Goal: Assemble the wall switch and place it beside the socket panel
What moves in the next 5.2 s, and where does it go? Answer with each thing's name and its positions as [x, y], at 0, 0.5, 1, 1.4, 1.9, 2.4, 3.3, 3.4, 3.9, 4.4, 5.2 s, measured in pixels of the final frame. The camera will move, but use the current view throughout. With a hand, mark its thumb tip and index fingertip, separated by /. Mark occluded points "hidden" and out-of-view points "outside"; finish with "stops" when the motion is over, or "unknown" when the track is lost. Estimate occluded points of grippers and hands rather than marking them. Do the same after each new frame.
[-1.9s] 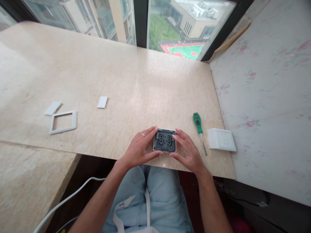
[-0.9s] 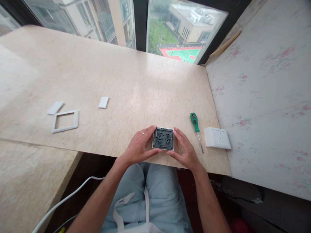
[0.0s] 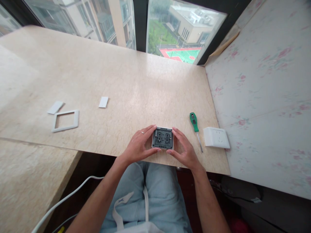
green-handled screwdriver: [196, 127] [196, 127] [196, 127] [196, 127] [196, 127] [193, 126] [200, 131] [198, 130] [195, 129] [196, 133] [194, 136]
left hand: [160, 149]/[158, 126] [160, 149]/[157, 126] [161, 149]/[155, 123] [169, 150]/[169, 127] stops
right hand: [167, 150]/[172, 130] [169, 149]/[173, 131] [184, 143]/[183, 135] [206, 133]/[206, 127] [195, 121]/[199, 113] [192, 123]/[190, 122] [198, 136]/[211, 120] [195, 136]/[208, 119] [192, 135]/[205, 118] [184, 135]/[215, 112] [189, 131]/[196, 118]

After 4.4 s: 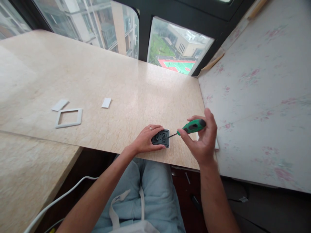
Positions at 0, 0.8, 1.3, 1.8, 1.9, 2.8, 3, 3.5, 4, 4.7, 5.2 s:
right hand: [179, 131]/[202, 112] [183, 127]/[188, 116] [187, 129]/[187, 113] [186, 129]/[188, 109] [185, 129]/[186, 113] [184, 124]/[191, 121] [197, 126]/[191, 118] [185, 128]/[191, 114] [181, 129]/[191, 118] [190, 131]/[192, 119] [181, 132]/[191, 121]

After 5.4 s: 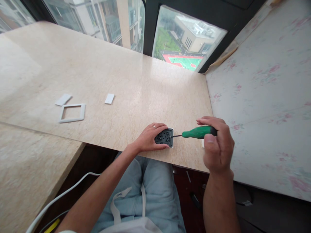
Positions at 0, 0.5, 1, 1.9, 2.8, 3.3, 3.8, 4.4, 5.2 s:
right hand: [205, 135]/[201, 121] [190, 134]/[202, 121] unknown

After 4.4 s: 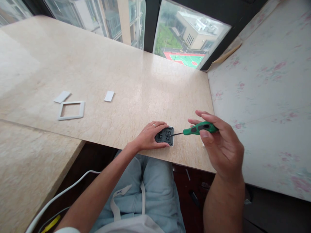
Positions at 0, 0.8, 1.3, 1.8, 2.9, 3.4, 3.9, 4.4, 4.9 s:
green-handled screwdriver: [194, 130] [197, 130] [197, 130] [198, 130] [183, 160] [146, 138] [142, 107] [144, 107] [147, 108]
left hand: [168, 146]/[170, 127] [168, 146]/[170, 127] [169, 146]/[170, 127] [169, 146]/[170, 127] [164, 172]/[160, 148] [151, 146]/[146, 138] [149, 113]/[144, 107] [150, 111]/[148, 108] [152, 112]/[150, 109]
right hand: [201, 134]/[204, 116] [192, 134]/[206, 119] [197, 133]/[206, 120] [195, 131]/[208, 121] [173, 164]/[187, 142] [170, 153]/[168, 131] [159, 140]/[156, 133] [160, 139]/[158, 132] [164, 140]/[167, 126]

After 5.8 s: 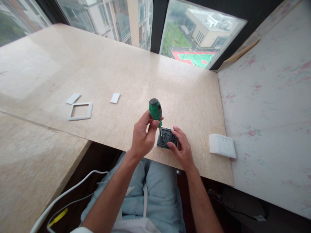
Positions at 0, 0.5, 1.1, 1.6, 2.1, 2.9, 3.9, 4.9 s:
green-handled screwdriver: [156, 114] [154, 113] [159, 114] [158, 113] [158, 114] [156, 113] [163, 114] [167, 127]
left hand: [159, 120]/[162, 114] [157, 119]/[159, 110] [161, 120]/[163, 113] [160, 120]/[163, 112] [160, 121]/[162, 112] [157, 119]/[160, 112] [160, 120]/[165, 111] [162, 127]/[169, 118]

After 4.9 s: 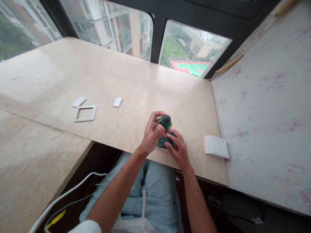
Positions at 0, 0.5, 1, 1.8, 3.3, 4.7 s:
green-handled screwdriver: [164, 125] [167, 122] [164, 118] [172, 122] [169, 126] [163, 118]
left hand: [159, 124]/[166, 118] [158, 111]/[169, 124] [163, 110]/[165, 119] [169, 119]/[171, 125] [160, 111]/[169, 133] [157, 112]/[163, 122]
right hand: [167, 143]/[166, 135] [167, 143]/[166, 135] [167, 143]/[166, 135] [167, 143]/[166, 135] [167, 143]/[166, 135] [159, 148]/[165, 135]

